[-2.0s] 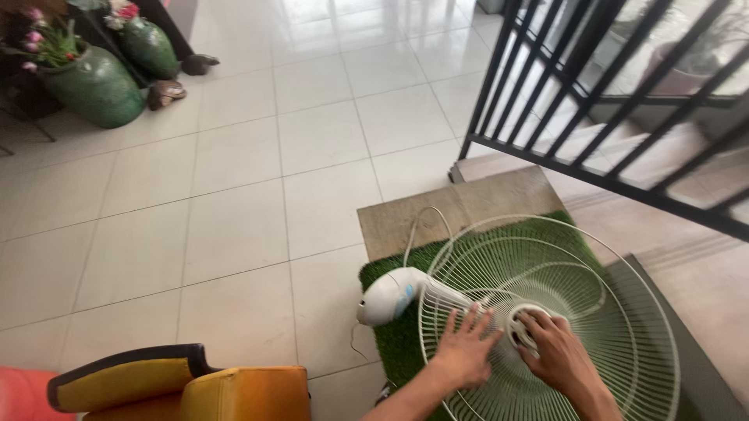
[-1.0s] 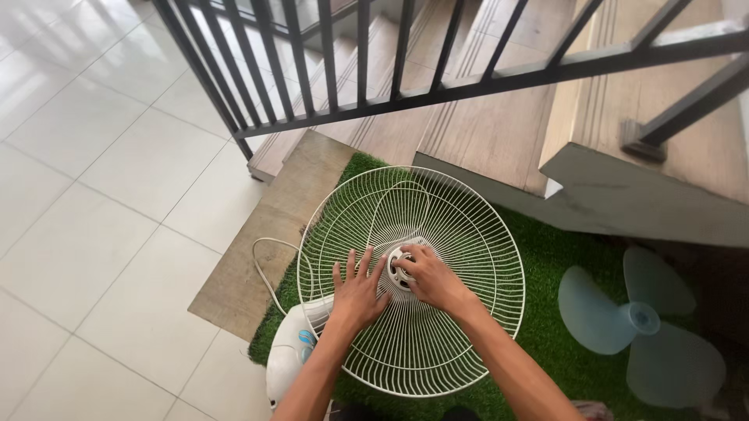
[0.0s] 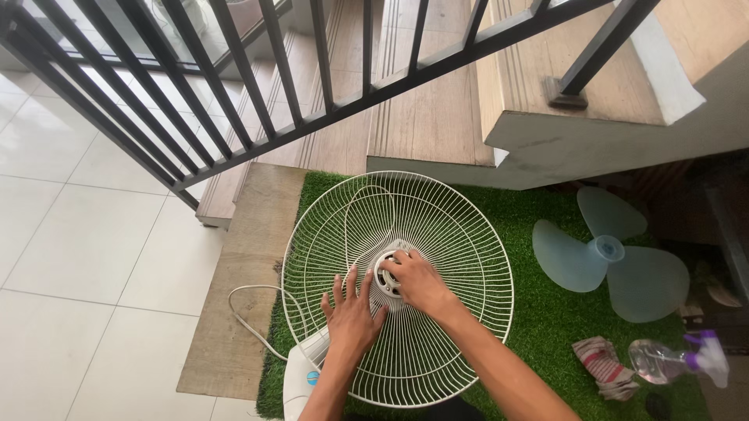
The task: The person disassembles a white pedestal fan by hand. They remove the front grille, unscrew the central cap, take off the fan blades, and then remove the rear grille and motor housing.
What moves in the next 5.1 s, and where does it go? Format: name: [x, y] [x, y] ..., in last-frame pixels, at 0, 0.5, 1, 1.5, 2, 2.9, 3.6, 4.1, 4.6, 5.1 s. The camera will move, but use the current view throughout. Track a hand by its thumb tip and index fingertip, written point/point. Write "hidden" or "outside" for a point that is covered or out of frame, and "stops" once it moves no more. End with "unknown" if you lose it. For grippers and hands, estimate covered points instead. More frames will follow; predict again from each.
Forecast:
right hand: [403, 287]/[382, 265] [398, 293]/[379, 261] [390, 287]/[390, 263] [409, 292]/[380, 270] [394, 289]/[383, 264] [394, 290]/[383, 264] [383, 285]/[384, 256] [401, 288]/[381, 267] [383, 285]/[392, 259] [402, 292]/[382, 265]

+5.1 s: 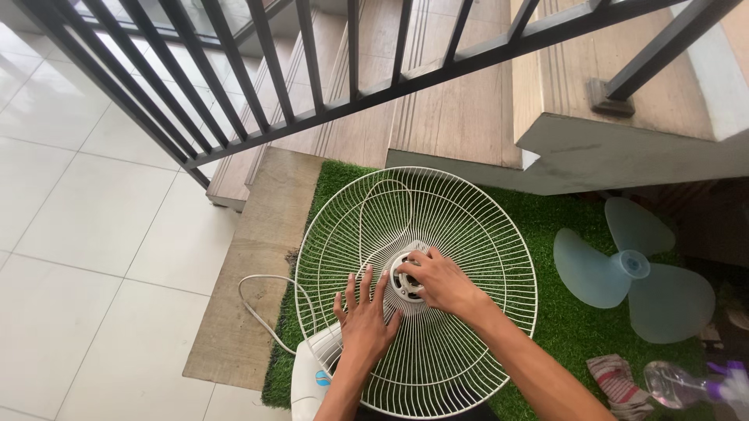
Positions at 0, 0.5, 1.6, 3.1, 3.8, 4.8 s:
right hand: [420, 296]/[400, 267] [411, 292]/[401, 265] [414, 296]/[401, 267] [415, 297]/[398, 267] [426, 292]/[397, 273] [405, 290]/[409, 256]

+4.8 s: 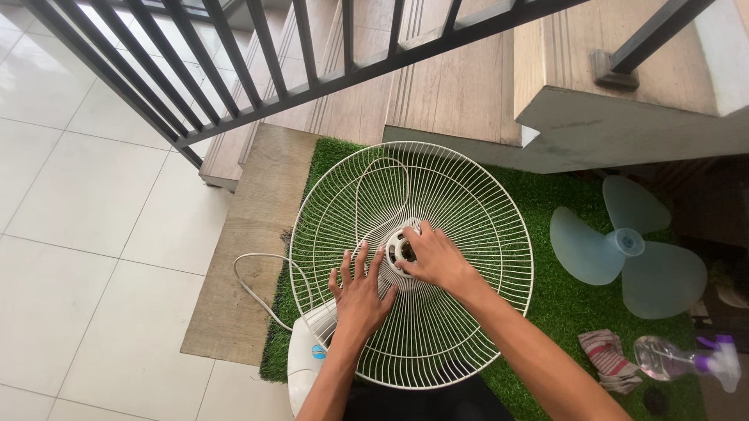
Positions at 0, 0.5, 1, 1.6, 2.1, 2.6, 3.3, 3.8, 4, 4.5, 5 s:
right hand: [400, 267]/[405, 233] [418, 273]/[393, 249] [416, 270]/[398, 245] [399, 264]/[407, 233] [406, 270]/[392, 239] [413, 270]/[392, 241] [403, 266]/[401, 237] [397, 268]/[400, 232] [399, 265]/[401, 233] [405, 269]/[392, 238] [416, 273]/[395, 255]

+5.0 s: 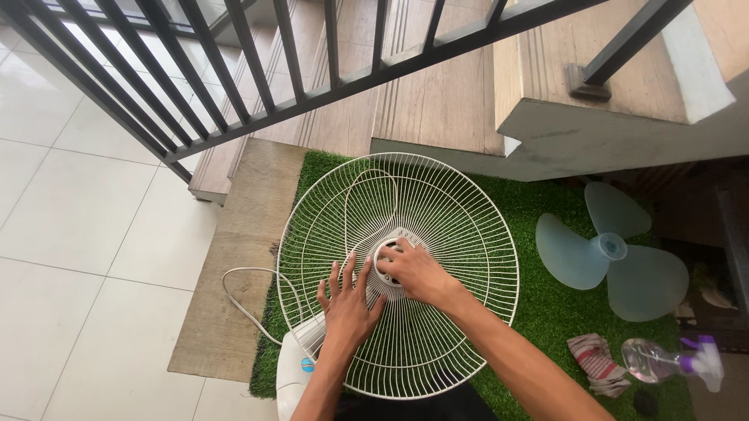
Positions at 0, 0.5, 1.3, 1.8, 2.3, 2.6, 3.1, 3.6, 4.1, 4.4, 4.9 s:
right hand: [405, 283]/[384, 265] [384, 274]/[387, 247] [391, 274]/[384, 247] [387, 274]/[387, 244] [401, 284]/[378, 257] [384, 273]/[390, 245] [394, 281]/[378, 250] [405, 281]/[382, 257] [392, 277]/[386, 246] [404, 283]/[379, 262] [394, 278]/[380, 249]

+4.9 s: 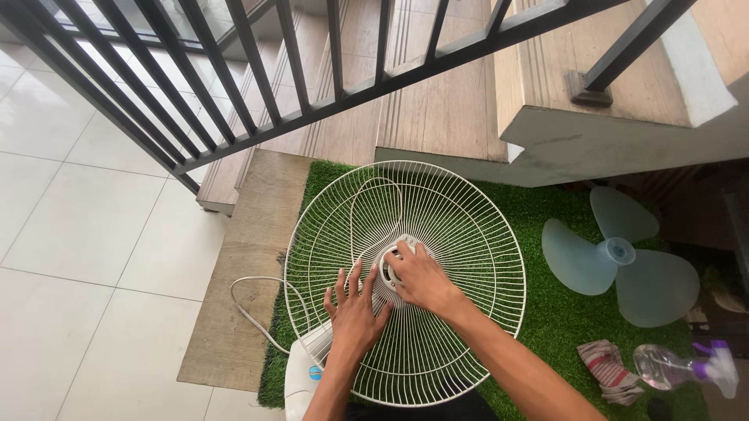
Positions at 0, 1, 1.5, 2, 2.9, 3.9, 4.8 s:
white plastic ring nut: [399, 267] [399, 266] [398, 267] [398, 266] [398, 267] [463, 283] [472, 355]
left hand: [391, 306]/[375, 267] [391, 305]/[375, 266] [390, 306]/[374, 267] [391, 305]/[373, 266] [390, 306]/[373, 267] [388, 307]/[374, 268] [417, 321]/[410, 292]
right hand: [401, 286]/[387, 256] [400, 286]/[386, 261] [401, 285]/[388, 263] [407, 283]/[385, 265] [414, 283]/[387, 268] [456, 274]/[448, 267] [469, 334]/[455, 330]

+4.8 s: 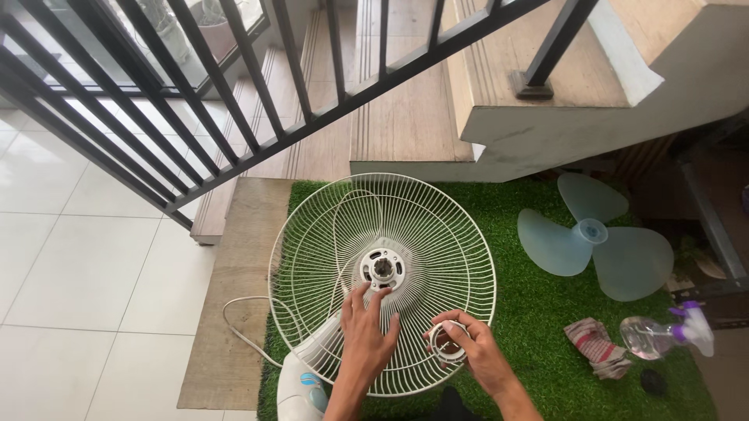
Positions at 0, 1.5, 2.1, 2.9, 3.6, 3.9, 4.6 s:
white plastic ring nut: [449, 341] [569, 324] [555, 263] [502, 208] [498, 203] stops
left hand: [395, 317]/[385, 291] [594, 348]/[551, 297] [539, 383]/[527, 354] [527, 376]/[516, 355] [529, 373]/[515, 352] [528, 374]/[512, 352] [540, 376]/[536, 358]
right hand: [445, 322]/[433, 322] [578, 320]/[560, 305] [549, 266]/[550, 253] [501, 219]/[498, 198] [507, 225]/[511, 200] [540, 324]/[530, 310] [679, 404]/[678, 397]

